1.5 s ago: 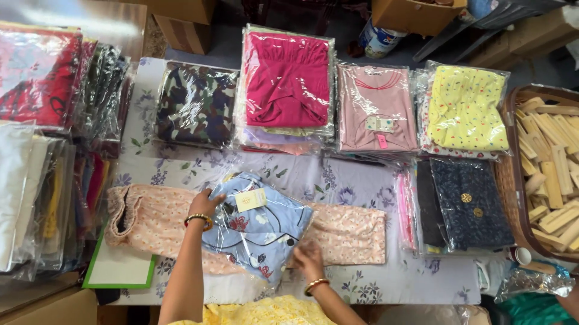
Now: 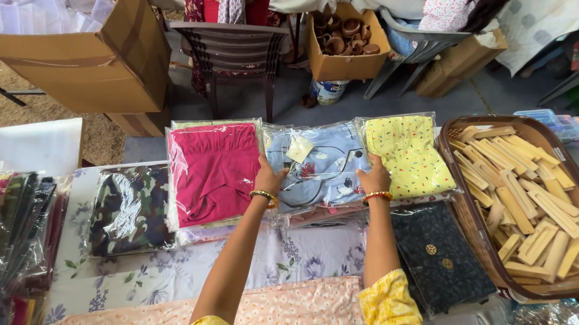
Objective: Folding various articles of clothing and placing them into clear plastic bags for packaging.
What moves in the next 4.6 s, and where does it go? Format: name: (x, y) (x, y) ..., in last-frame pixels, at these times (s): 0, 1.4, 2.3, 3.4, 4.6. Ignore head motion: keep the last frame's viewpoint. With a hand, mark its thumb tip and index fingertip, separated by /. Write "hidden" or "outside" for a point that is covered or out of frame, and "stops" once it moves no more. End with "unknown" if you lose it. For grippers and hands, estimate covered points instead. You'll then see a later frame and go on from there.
light blue printed garment in clear plastic bag: (318, 169) (311, 162) (311, 162) (311, 225) (272, 307)
peach floral pants: (258, 307) outside outside outside outside
left hand: (287, 169)/(262, 152) (157, 306)/(157, 297) (241, 289)/(244, 286) (282, 305)/(248, 283) outside/(236, 319)
right hand: (356, 170)/(370, 155) (352, 287)/(357, 272) (341, 282)/(341, 280) (319, 296)/(344, 276) (330, 293)/(335, 284)

